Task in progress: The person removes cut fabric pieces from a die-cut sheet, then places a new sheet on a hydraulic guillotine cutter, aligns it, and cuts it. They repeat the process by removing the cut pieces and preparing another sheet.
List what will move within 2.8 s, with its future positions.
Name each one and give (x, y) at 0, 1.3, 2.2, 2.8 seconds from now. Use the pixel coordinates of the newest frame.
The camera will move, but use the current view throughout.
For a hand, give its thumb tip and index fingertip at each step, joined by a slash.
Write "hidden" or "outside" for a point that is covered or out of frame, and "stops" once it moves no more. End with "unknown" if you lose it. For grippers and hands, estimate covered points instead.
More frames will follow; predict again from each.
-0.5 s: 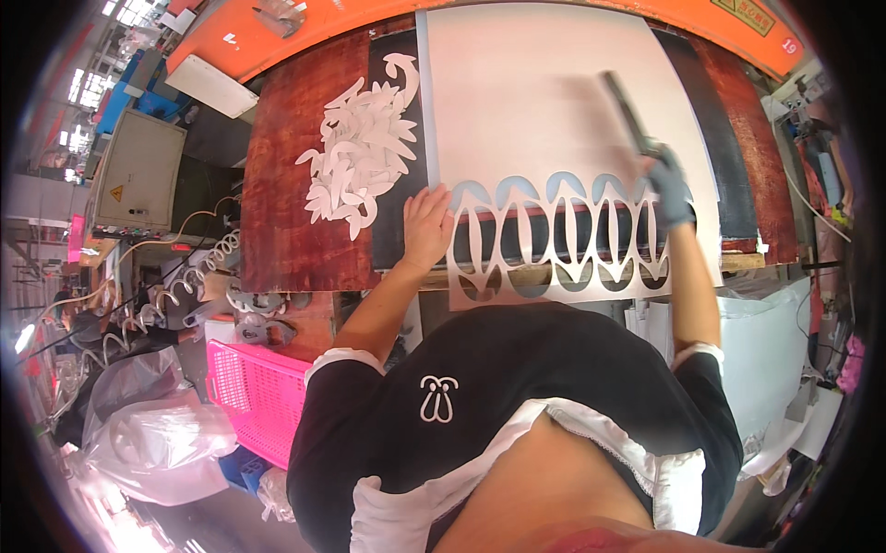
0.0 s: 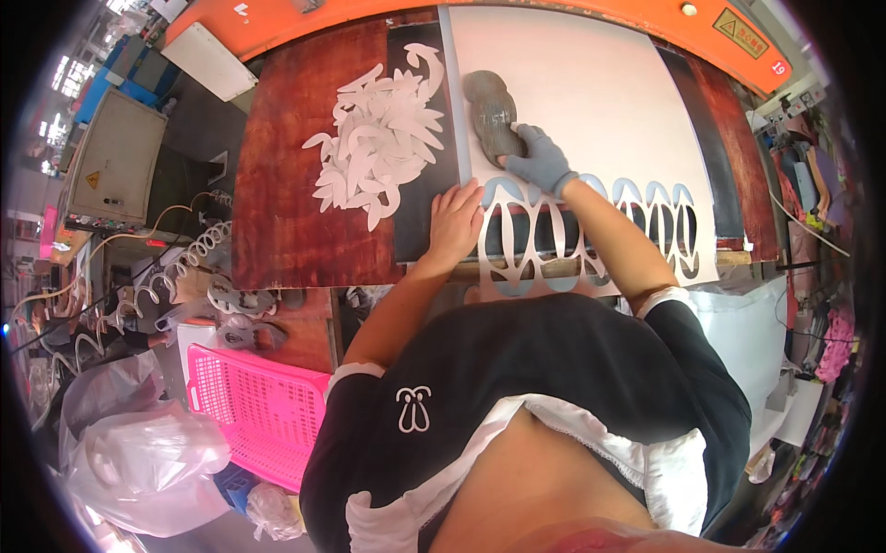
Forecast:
white fabric sheet with cutouts: (581, 149) (569, 151) (591, 196) (591, 228)
red sliding cutting board: (498, 155) (498, 155) (538, 171) (547, 205)
left hand: (478, 211)/(480, 190) (460, 91)/(452, 82) (445, 229)/(431, 244) (453, 222)/(433, 236)
right hand: (502, 159)/(513, 126) (548, 157)/(545, 143) (642, 241)/(647, 237) (716, 236)/(713, 232)

